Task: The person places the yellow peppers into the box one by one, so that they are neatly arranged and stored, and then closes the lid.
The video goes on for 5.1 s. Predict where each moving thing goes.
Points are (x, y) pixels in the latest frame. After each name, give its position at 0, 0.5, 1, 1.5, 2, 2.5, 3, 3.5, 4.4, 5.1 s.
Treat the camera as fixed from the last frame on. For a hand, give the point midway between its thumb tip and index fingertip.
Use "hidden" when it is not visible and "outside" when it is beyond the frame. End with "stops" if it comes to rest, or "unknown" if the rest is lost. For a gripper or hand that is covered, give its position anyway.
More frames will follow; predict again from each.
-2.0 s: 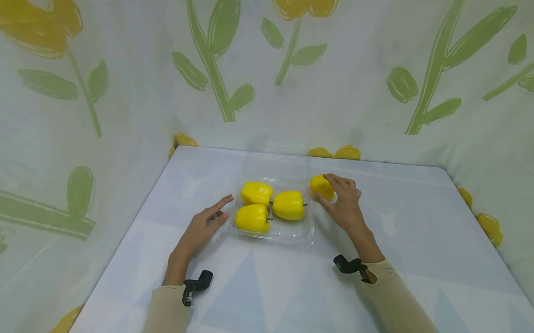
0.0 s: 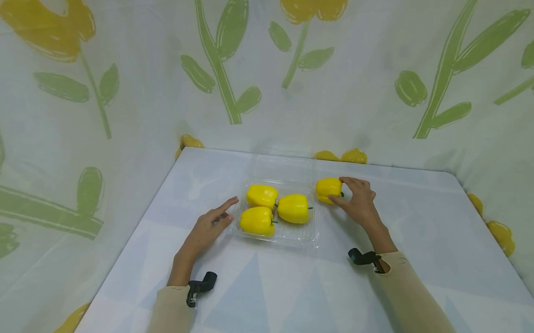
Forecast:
yellow bell pepper: (329, 191) (329, 190) (332, 194) (339, 193) (341, 195) (337, 199) (330, 204) (323, 209) (308, 215) (298, 221)
right hand: (335, 189) (334, 189) (337, 193) (344, 194) (346, 196) (343, 201) (336, 207) (327, 212) (313, 218) (302, 223)

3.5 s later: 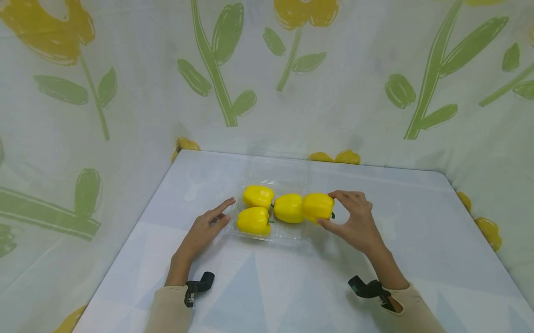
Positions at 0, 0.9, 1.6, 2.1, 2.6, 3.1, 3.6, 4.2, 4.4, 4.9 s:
yellow bell pepper: (318, 208) (304, 214) (294, 220) (291, 221) (290, 223) stops
right hand: (322, 210) (308, 216) (298, 221) (295, 221) (294, 223) (292, 226) (292, 226) (312, 204) (318, 195) (317, 190)

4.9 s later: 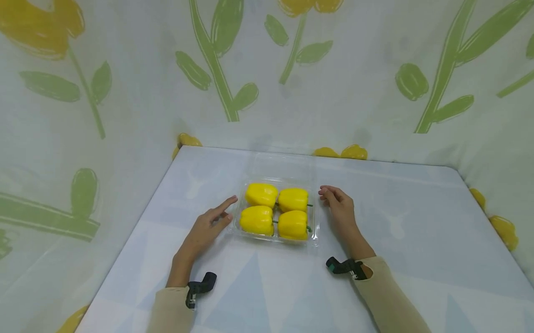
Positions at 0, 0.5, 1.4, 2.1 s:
right hand: (322, 187) (320, 182) (315, 175) (315, 174)

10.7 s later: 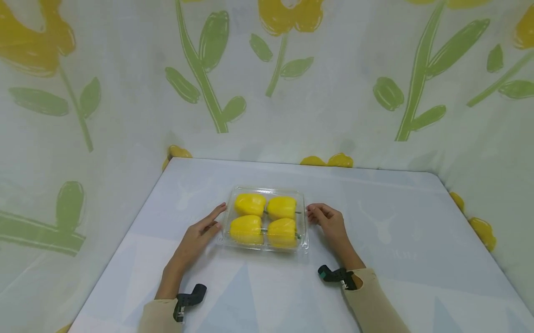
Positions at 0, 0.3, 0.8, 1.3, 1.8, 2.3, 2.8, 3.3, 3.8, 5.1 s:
right hand: (308, 209) (308, 212) (308, 216) (309, 220) (309, 225) (308, 230) (306, 235) (304, 243) (302, 251) (306, 230)

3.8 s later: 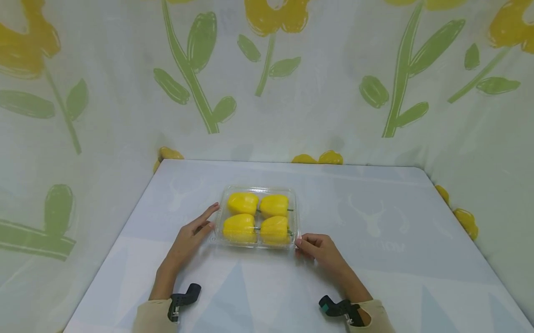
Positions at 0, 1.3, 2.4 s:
left hand: (214, 216) (213, 216) (213, 238)
right hand: (294, 247) (298, 227) (296, 229)

